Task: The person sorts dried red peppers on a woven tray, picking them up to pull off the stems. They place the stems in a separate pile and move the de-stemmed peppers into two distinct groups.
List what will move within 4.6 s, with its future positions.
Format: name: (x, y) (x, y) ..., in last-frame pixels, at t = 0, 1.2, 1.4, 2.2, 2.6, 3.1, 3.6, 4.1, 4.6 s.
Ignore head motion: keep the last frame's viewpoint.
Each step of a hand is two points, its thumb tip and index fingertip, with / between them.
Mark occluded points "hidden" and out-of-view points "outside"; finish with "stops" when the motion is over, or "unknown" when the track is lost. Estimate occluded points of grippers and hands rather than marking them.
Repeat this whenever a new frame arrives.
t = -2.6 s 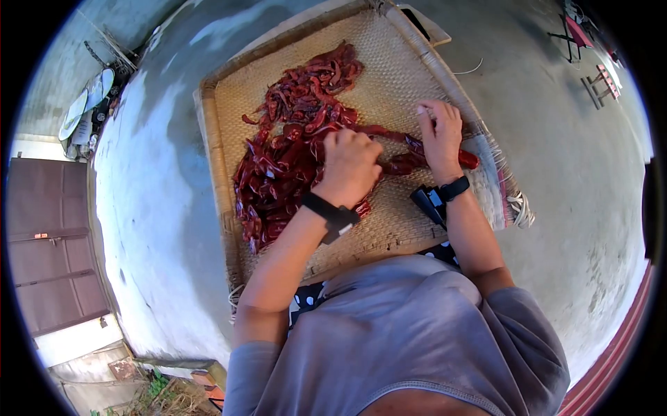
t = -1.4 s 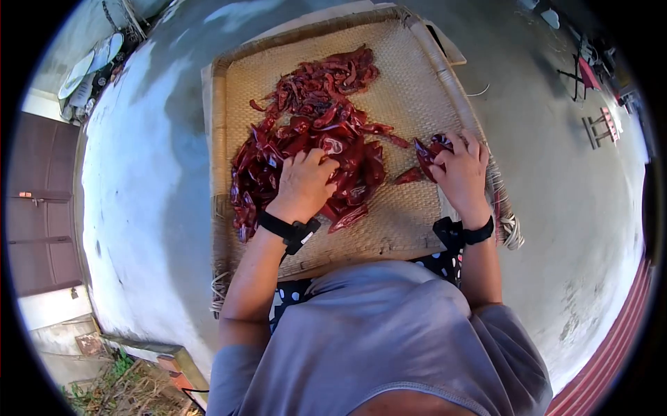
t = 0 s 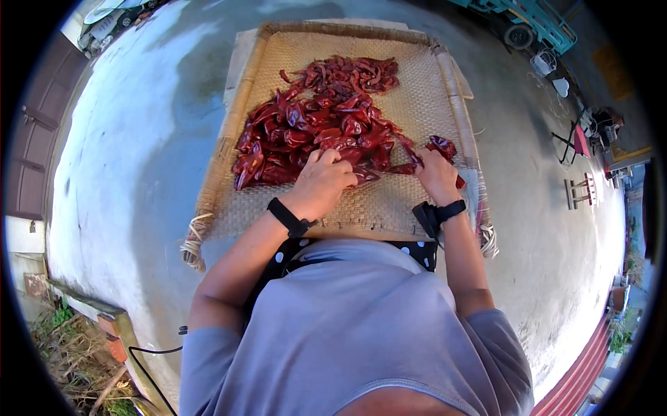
long red dried pepper: (432, 166) (421, 161) (366, 165) (372, 168) (372, 168) hidden hidden hidden hidden
dark glossy dried pepper: (442, 147) (442, 147) (442, 147) (427, 145) (409, 154) hidden hidden hidden hidden
broad bright red pepper: hidden hidden hidden (351, 176) (351, 175) (349, 171) (348, 172) (431, 161) hidden
slim dark red pepper: hidden hidden hidden hidden hidden (417, 168) (433, 156) stops
left hand: (338, 188)/(351, 184) (332, 161)/(337, 155) (338, 146)/(340, 135) (332, 171)/(336, 161) (331, 171)/(335, 160) (328, 165)/(332, 154) (328, 165)/(331, 155) (332, 167)/(336, 158) (336, 184)/(339, 176)
right hand: (422, 166)/(421, 153) (423, 175)/(423, 165) (376, 175)/(375, 161) (431, 149)/(437, 138) (400, 165)/(406, 154) (417, 162)/(417, 157) (360, 178)/(360, 163) (439, 169)/(439, 156) (423, 175)/(421, 169)

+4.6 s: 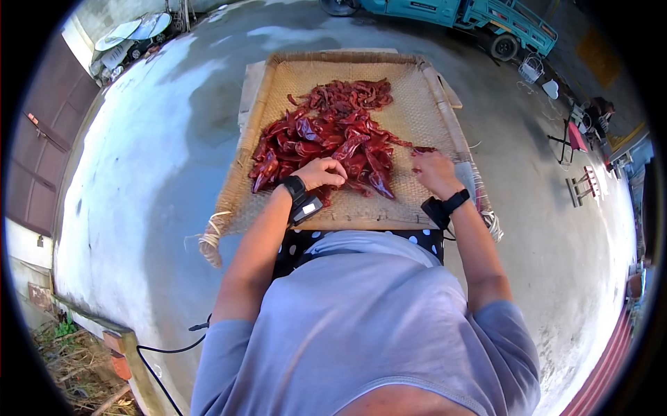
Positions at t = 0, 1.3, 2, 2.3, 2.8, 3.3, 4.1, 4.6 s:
wrinkled red dried pepper: hidden (382, 181) (402, 174) (406, 169) (423, 155) (440, 155) hidden hidden
left hand: (343, 183)/(345, 177) (329, 154)/(336, 163) (329, 156)/(336, 162) stops
right hand: (420, 172)/(418, 166) (388, 188)/(390, 177) (412, 176)/(405, 164) (417, 168)/(410, 158) (432, 160)/(431, 152) (392, 164)/(387, 150) (394, 140)/(392, 135) (425, 139)/(424, 133)

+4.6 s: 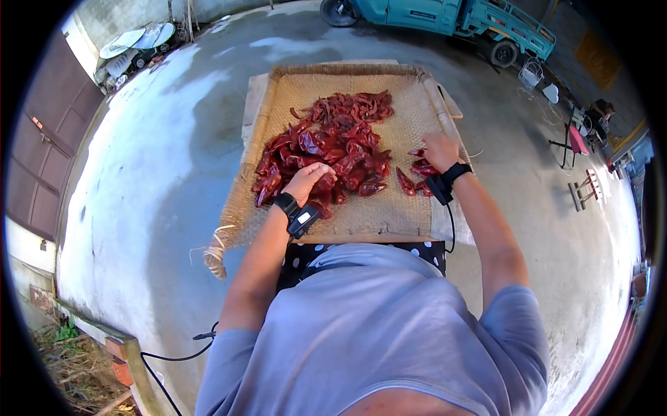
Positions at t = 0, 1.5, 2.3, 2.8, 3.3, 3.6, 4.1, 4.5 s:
small red dried pepper: hidden hidden hidden (379, 131) (379, 131) (382, 139) (406, 126) (406, 126)
left hand: (328, 168)/(333, 174) (326, 168)/(333, 173) (326, 168)/(332, 174) (326, 167)/(333, 173) (326, 167)/(332, 173) (327, 169)/(333, 174) (344, 192)/(344, 179) (332, 156)/(326, 137)
right hand: (425, 151)/(425, 145) (396, 155)/(397, 151) (374, 148)/(376, 136) (423, 139)/(422, 135) (384, 139)/(380, 128) (389, 140)/(390, 136) (366, 138)/(353, 129) (370, 139)/(366, 134)

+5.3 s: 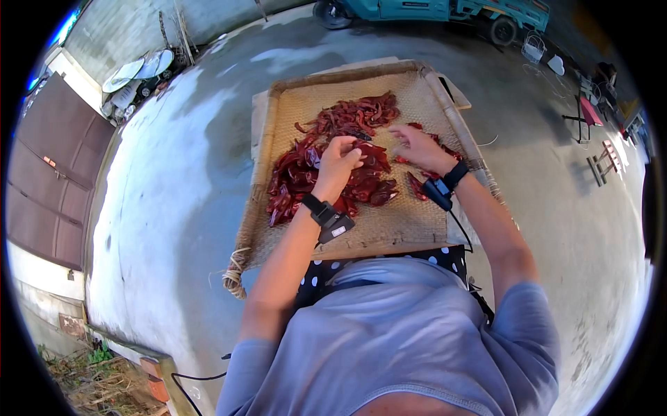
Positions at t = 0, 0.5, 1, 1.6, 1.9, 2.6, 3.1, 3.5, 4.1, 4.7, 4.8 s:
plump dark red pepper: hidden hidden hidden (393, 197) (408, 208) (408, 208) (408, 208) (408, 208) (408, 208) hidden hidden
tapered dark red pepper: hidden hidden hidden hidden hidden hidden hidden hidden (363, 188) (385, 182) (396, 180)
left hand: (358, 149)/(356, 139) (370, 172)/(369, 161) (346, 165)/(344, 157) (395, 200)/(401, 189) (365, 201)/(369, 176) (365, 173)/(359, 163) (389, 188)/(387, 167) (352, 199)/(359, 188) (357, 201)/(357, 194) (382, 182)/(380, 177) (391, 184)/(390, 176)
right hand: (395, 144)/(390, 134) (435, 150)/(429, 135) (382, 160)/(377, 145) (435, 135)/(438, 125) (392, 173)/(388, 161) (401, 171)/(394, 161) (425, 166)/(423, 157) (371, 211)/(360, 203) (423, 169)/(425, 162) (399, 196)/(398, 176) (393, 194)/(394, 175)

